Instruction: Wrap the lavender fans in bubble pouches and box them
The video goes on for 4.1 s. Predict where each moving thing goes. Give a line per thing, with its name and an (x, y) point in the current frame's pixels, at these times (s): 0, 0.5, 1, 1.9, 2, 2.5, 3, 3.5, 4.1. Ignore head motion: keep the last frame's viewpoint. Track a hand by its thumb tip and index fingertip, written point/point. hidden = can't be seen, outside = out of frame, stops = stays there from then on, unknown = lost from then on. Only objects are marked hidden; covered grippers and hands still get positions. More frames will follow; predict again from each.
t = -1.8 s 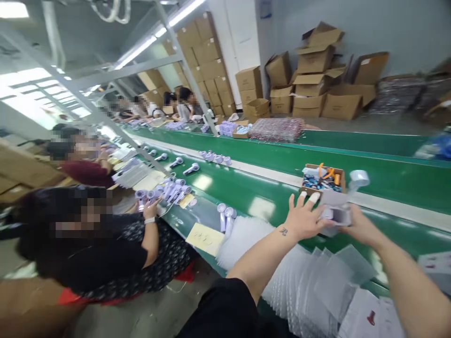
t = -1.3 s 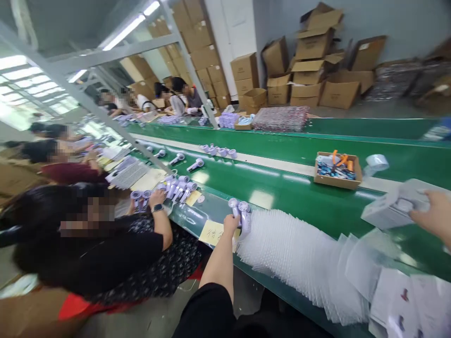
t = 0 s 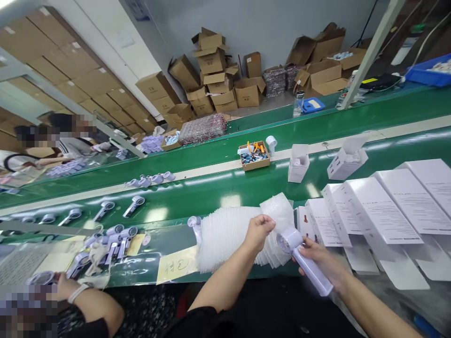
white product box: hidden hidden (303, 231) (310, 171) (286, 161) (272, 179) (282, 173) (281, 179) (277, 181)
lavender handheld fan: (303, 258) (307, 272) (300, 258) (248, 197) (247, 180) (272, 162) (285, 166) (280, 173) hidden
clear bubble pouch: (279, 218) (274, 216) (299, 251) (246, 197) (245, 180) (271, 161) (284, 165) (280, 173) hidden
left hand: (277, 226)/(275, 228) (291, 261)/(294, 262) (285, 252)/(282, 253) (231, 194)/(231, 193) (234, 182)/(232, 178) (268, 165)/(266, 162) (277, 178)/(279, 168) (274, 186)/(278, 176) (274, 181)/(277, 173)
right hand: (297, 247)/(294, 240) (296, 253)/(297, 240) (314, 262)/(325, 273) (331, 167)/(310, 150) (297, 161)/(283, 151) (276, 179)/(273, 170) unknown

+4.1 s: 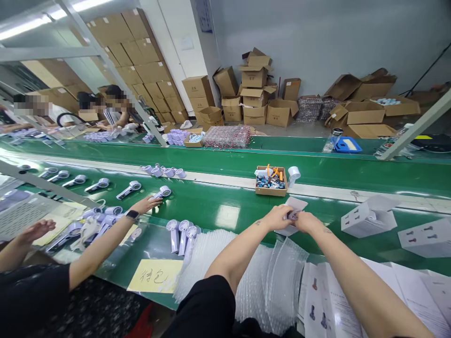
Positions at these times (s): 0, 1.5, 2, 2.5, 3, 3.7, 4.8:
white product box: (290, 218) (304, 201) stops
lavender handheld fan: (173, 235) (167, 237) (267, 322) outside outside outside outside
clear bubble pouch: hidden hidden (272, 288) (288, 288) (310, 296) outside outside
left hand: (290, 222)/(296, 213) (175, 242)/(172, 249) (265, 304)/(270, 316) (292, 309)/(289, 306) (287, 321)/(287, 323) (271, 326)/(274, 327) outside
right hand: (292, 221)/(293, 221) (264, 251)/(266, 238) (286, 298)/(283, 287) outside outside/(303, 330) outside outside

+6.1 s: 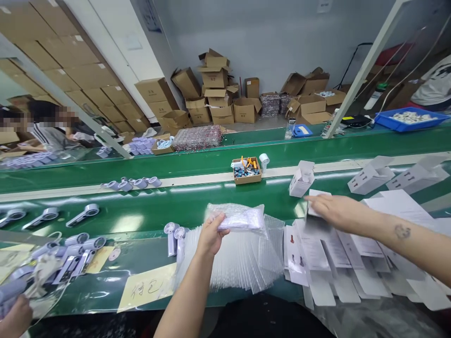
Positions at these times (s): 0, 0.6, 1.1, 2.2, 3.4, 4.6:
white product box: (317, 205) (257, 195) (262, 194) hidden (280, 198) (280, 198)
lavender handheld fan: (240, 221) (255, 180) (268, 178) hidden hidden hidden
lavender handheld fan: (171, 238) (171, 238) (171, 238) (169, 238) (300, 291) (287, 295)
clear bubble pouch: (236, 220) (253, 179) (269, 177) hidden hidden hidden
clear bubble pouch: hidden hidden hidden hidden (270, 257) (257, 257)
left hand: (225, 214)/(223, 213) (248, 185)/(247, 181) (268, 182)/(264, 176) (174, 250)/(173, 249) (277, 259)/(277, 258) (275, 284)/(279, 280)
right hand: (322, 211)/(307, 210) (262, 191)/(259, 183) (261, 200)/(260, 188) unknown

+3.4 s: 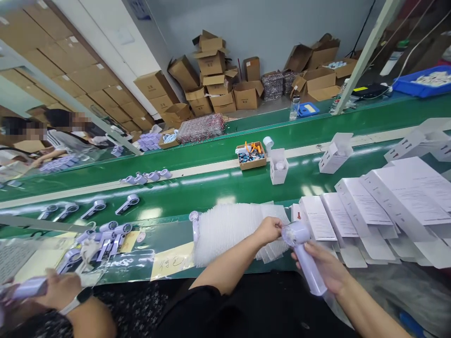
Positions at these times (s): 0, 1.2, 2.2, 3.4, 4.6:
white product box: (299, 215) (299, 215) (303, 232) (263, 172) (281, 168)
lavender handheld fan: (304, 255) (290, 259) (267, 225) (261, 155) (253, 177)
clear bubble pouch: (276, 230) (262, 227) (265, 224) (261, 153) (253, 176)
left hand: (284, 232)/(284, 232) (280, 250)/(284, 247) (261, 213)/(262, 214) (258, 164)/(256, 161) (168, 242)/(168, 244)
right hand: (305, 245)/(300, 239) (280, 238)/(283, 229) (296, 249)/(291, 236) (266, 173)/(264, 163) (253, 216)/(252, 203)

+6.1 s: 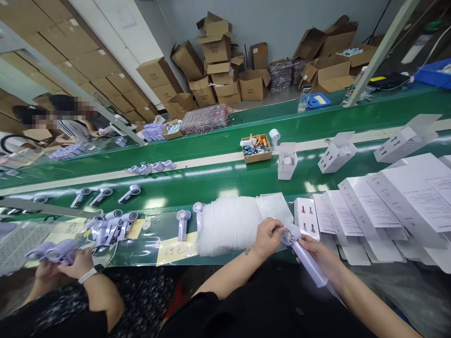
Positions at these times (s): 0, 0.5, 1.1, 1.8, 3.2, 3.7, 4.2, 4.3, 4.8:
white product box: (307, 218) (307, 218) (307, 218) (307, 218) (292, 175) (272, 161) (265, 168) (270, 165) (272, 160)
lavender handheld fan: (304, 255) (314, 253) (303, 248) hidden (239, 192) (250, 163) (253, 156) (250, 158) (245, 162)
clear bubble pouch: (276, 212) (264, 218) (274, 203) (291, 238) (236, 189) (247, 162) (251, 155) (249, 156) (244, 161)
left hand: (280, 230)/(282, 230) (296, 237)/(298, 235) (290, 239)/(284, 224) (281, 233)/(282, 232) (222, 185)/(221, 186) (230, 162)/(229, 164) (238, 156)/(237, 159) (243, 156)/(240, 158) (232, 158)/(229, 162)
right hand: (297, 240)/(295, 237) (301, 235)/(297, 219) (294, 233)/(297, 230) unknown

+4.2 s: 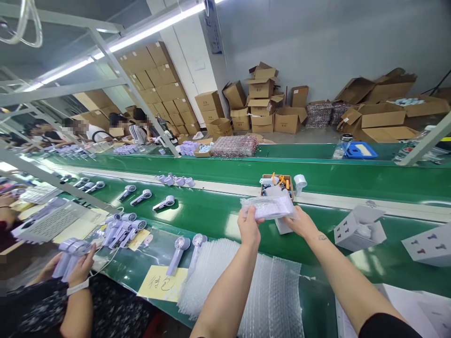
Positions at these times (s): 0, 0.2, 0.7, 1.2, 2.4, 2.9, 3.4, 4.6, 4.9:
white product box: (283, 220) (290, 217) (293, 210) hidden (292, 233) (312, 232) (331, 230) stops
lavender handheld fan: (271, 207) (267, 206) (260, 212) (262, 212) (299, 239) hidden hidden hidden hidden
lavender handheld fan: hidden hidden hidden hidden (171, 252) (171, 252) (171, 247) outside outside
clear bubble pouch: (268, 207) (265, 205) (258, 211) (259, 210) (299, 238) hidden hidden hidden hidden
clear bubble pouch: hidden hidden hidden hidden hidden hidden hidden (309, 308) outside
left hand: (253, 205)/(251, 205) (259, 204)/(255, 204) (246, 206)/(242, 207) (244, 205)/(241, 207) (302, 242)/(295, 229) (272, 244)/(275, 236) (174, 258)/(173, 261) (305, 332)/(310, 337) (294, 311)/(294, 319)
right hand: (283, 214)/(285, 208) (288, 218)/(289, 211) (297, 210)/(308, 203) unknown

